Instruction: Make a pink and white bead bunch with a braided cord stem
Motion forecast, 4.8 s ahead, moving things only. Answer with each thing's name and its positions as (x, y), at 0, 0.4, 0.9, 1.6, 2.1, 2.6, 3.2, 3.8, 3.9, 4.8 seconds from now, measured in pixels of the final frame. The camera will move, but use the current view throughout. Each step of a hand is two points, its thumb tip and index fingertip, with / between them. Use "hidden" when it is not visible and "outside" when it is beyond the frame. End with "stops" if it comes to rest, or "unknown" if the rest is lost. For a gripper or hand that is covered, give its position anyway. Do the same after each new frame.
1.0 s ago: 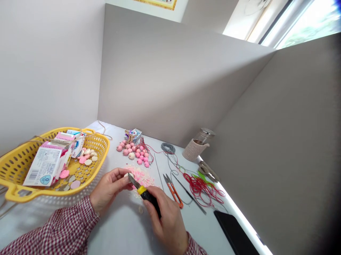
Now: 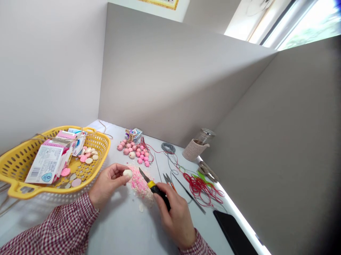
black and yellow utility knife: (161, 194) (152, 198) (162, 194) (155, 197) stops
right hand: (158, 195)/(155, 187) (151, 200)/(148, 189) (158, 194)/(156, 187) (154, 198)/(151, 189) (152, 200)/(149, 190) (152, 202)/(148, 192) (152, 200)/(149, 190) (154, 197)/(151, 190) (152, 199)/(148, 191) (152, 199)/(149, 190)

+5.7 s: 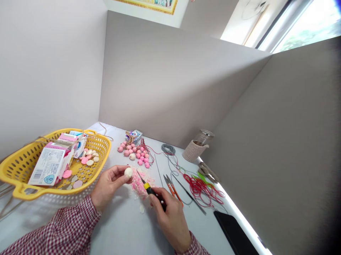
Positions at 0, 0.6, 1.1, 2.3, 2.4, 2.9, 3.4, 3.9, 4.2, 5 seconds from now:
black and yellow utility knife: (158, 196) (153, 196) (157, 194) (151, 199) (151, 199) (158, 196) (154, 198) stops
right hand: (152, 194)/(149, 191) (150, 198)/(147, 192) (154, 195)/(152, 190) (150, 201)/(148, 193) (150, 201)/(147, 193) (155, 198)/(153, 191) (152, 202)/(149, 192) (151, 202)/(148, 192) (152, 200)/(150, 190) (154, 200)/(152, 190)

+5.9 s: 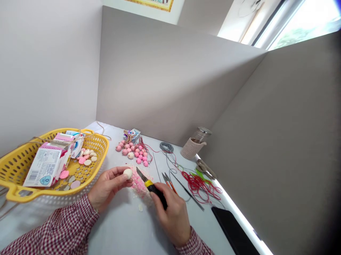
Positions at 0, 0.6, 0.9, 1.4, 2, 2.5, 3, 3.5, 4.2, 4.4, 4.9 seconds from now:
white carved bead: (128, 174) (131, 177) (133, 184) (134, 192) (133, 190) (133, 191) (133, 195) (129, 200) stops
black and yellow utility knife: (158, 193) (186, 191) (204, 213) (199, 215) stops
long thin metal needle: (157, 170) (157, 170) (157, 170) (157, 170) (157, 170) (157, 170) (167, 175) (171, 172) (172, 173) stops
left hand: (130, 175)/(131, 171) (135, 183)/(133, 172) (138, 188)/(138, 178) (138, 197)/(137, 189) (135, 199)/(135, 187) (135, 199)/(136, 189) (130, 201)/(134, 196) (126, 206)/(131, 202) stops
right hand: (155, 193)/(153, 187) (180, 188)/(183, 187) (197, 203)/(199, 200) (167, 182)/(167, 184) (174, 181)/(175, 183) (166, 182)/(168, 184) (169, 182)/(166, 185) (148, 182)/(140, 189) (142, 193)/(135, 205) stops

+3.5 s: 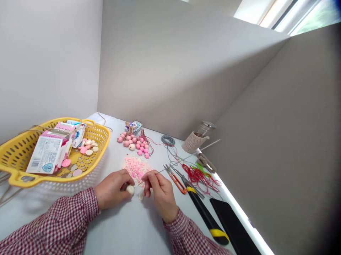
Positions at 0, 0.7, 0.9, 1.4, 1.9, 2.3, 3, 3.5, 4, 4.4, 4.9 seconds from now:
long thin metal needle: (178, 161) (177, 162) (175, 163) (176, 165) (175, 164) (173, 164) (171, 163) (171, 163) (173, 164) (174, 164) (171, 164)
right hand: (149, 172)/(142, 179) (143, 183)/(137, 193) (143, 182)/(136, 193) stops

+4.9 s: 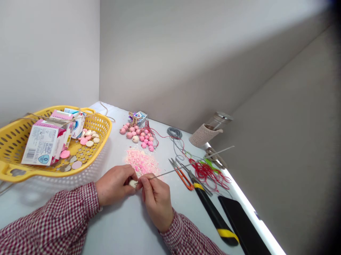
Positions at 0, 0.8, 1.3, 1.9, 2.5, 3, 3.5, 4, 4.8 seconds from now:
white carved bead: (133, 183) (133, 183) (134, 184) (132, 184) (133, 185) (133, 173) (136, 171) stops
long thin metal needle: (186, 166) (189, 166) (191, 164) (192, 167) (171, 162) (165, 160) stops
orange thread snips: (182, 176) (182, 176) (182, 176) (182, 176) (182, 176) (182, 172) (181, 161) (171, 165) (167, 180)
left hand: (133, 187)/(134, 186) (131, 188)/(135, 186) (134, 189)/(138, 187) (131, 188)/(135, 186) (131, 191)/(136, 189) (138, 181)/(139, 172) (139, 179)/(143, 168) (140, 174)/(141, 163) (140, 176)/(142, 167)
right hand: (145, 178)/(139, 192) (146, 178)/(140, 190) (146, 179)/(139, 188) (146, 178)/(139, 188) (150, 173)/(146, 186) (180, 171)/(183, 170) (180, 161)/(179, 158) (171, 183)/(168, 161) (169, 177)/(162, 173)

